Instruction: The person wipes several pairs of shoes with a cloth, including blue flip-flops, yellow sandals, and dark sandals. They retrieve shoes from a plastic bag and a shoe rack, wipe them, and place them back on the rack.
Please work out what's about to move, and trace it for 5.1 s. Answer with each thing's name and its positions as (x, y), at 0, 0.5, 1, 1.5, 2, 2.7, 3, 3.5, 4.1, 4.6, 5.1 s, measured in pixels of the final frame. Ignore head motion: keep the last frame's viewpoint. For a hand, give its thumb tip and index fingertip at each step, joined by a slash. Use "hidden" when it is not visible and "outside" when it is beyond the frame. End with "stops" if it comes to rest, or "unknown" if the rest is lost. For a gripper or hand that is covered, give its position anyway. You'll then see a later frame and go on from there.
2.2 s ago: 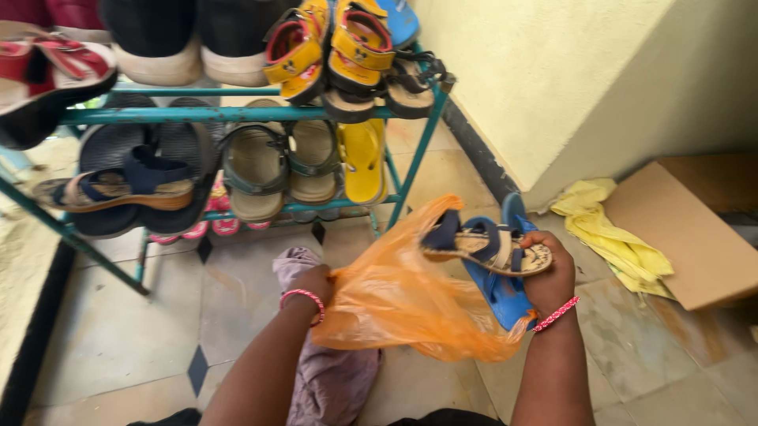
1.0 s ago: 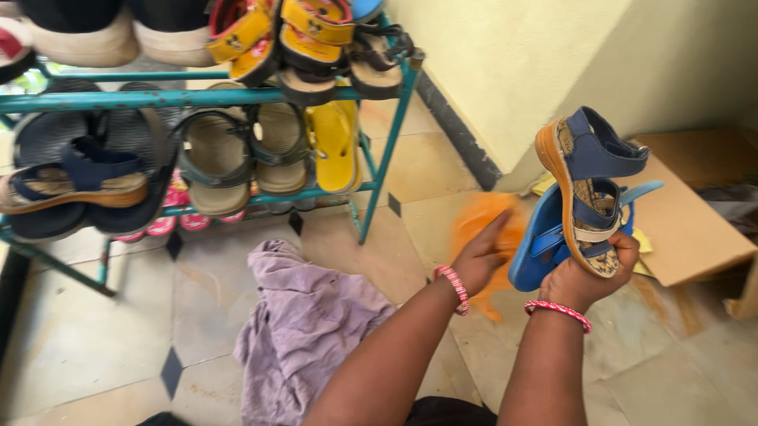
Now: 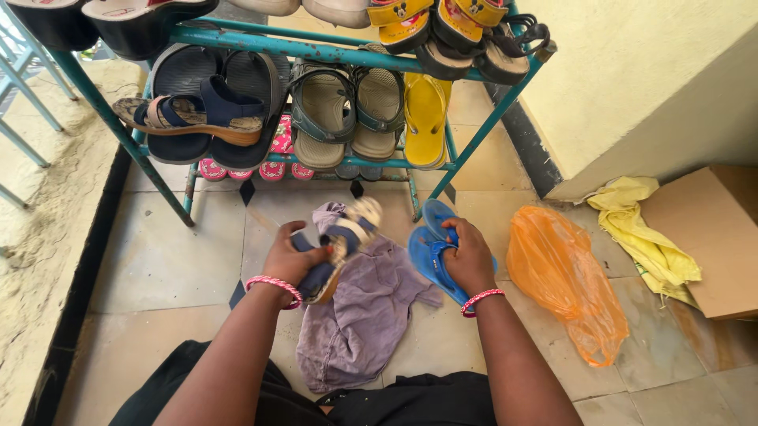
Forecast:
navy strap sandal with tan sole: (338, 248) (335, 243) (324, 254) (323, 259) (328, 252) (336, 262) (336, 266) (325, 276) (327, 261) (332, 264) (328, 259)
bright blue flip-flop: (435, 263) (368, 269) stops
lilac cloth: (359, 308) (359, 308) (359, 308) (366, 298) (331, 311) (348, 303) (335, 303) (342, 304) (352, 296) (340, 300) (332, 309)
left hand: (331, 251)/(307, 226) (317, 228)/(317, 230) (310, 229)/(327, 228) (330, 259)/(324, 228) (335, 260)/(331, 220) (335, 257)/(337, 223) (338, 256)/(336, 224) (331, 275)/(341, 235) (321, 252)/(325, 217) (334, 253)/(338, 219) (326, 254)/(333, 216)
right hand: (453, 248)/(447, 223) (361, 257)/(365, 241) (366, 250)/(364, 239) (421, 232)/(416, 235) (340, 250)/(345, 226) (387, 228)/(389, 220) (339, 263)/(346, 231) (358, 269)/(346, 261) (398, 238)/(391, 225) (385, 242)/(366, 218) (359, 257)/(350, 235)

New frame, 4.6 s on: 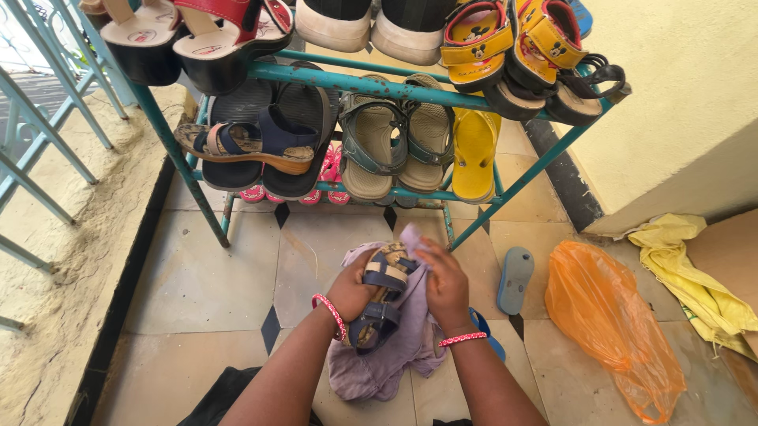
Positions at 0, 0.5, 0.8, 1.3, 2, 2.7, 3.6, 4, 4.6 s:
navy strap sandal with tan sole: (380, 295) (380, 291) (392, 289) (381, 302) (369, 275) (391, 294) (389, 301) (376, 280) (372, 265)
lilac cloth: (394, 335) (383, 343) (397, 338) (382, 358) (393, 345) (393, 347) (393, 355) (387, 354) (386, 348)
left hand: (383, 284)/(387, 249) (378, 285)/(385, 247) (382, 289)/(390, 251) (384, 289)/(383, 253) (373, 269)/(363, 236) (381, 301)/(391, 253) (394, 292)/(392, 265) (371, 257)/(368, 248) (356, 259)/(358, 243)
right hand: (435, 274)/(417, 250) (407, 288)/(398, 265) (438, 279)/(423, 265) (404, 291)/(382, 278) (444, 285)/(427, 272) (426, 286)/(411, 273) (427, 274)/(407, 256) (401, 284)/(396, 267) (384, 312)/(376, 273)

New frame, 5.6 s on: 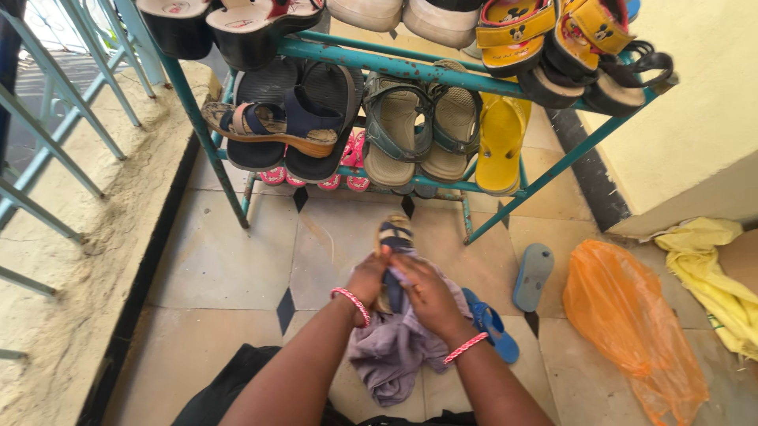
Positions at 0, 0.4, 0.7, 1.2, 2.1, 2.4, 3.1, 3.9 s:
navy strap sandal with tan sole: (392, 258) (368, 255) (349, 247) (351, 248) (365, 252) (366, 252) (398, 266) (400, 289)
lilac cloth: (397, 343) (398, 332) (391, 341) (394, 341) (398, 343) (393, 341) (401, 349) (412, 341)
left hand: (386, 246)/(398, 252) (373, 251)/(366, 249) (344, 244)/(365, 244) (343, 251)/(356, 246) (363, 254)/(365, 249) (369, 258)/(370, 252) (399, 276)/(396, 263) (390, 279)/(398, 285)
right hand: (408, 289)/(390, 264) (413, 276)/(409, 248) (417, 304)/(396, 294) (407, 300)/(394, 288) (384, 317)/(376, 299) (396, 317)/(384, 302) (414, 304)/(402, 287) (451, 267)/(446, 243)

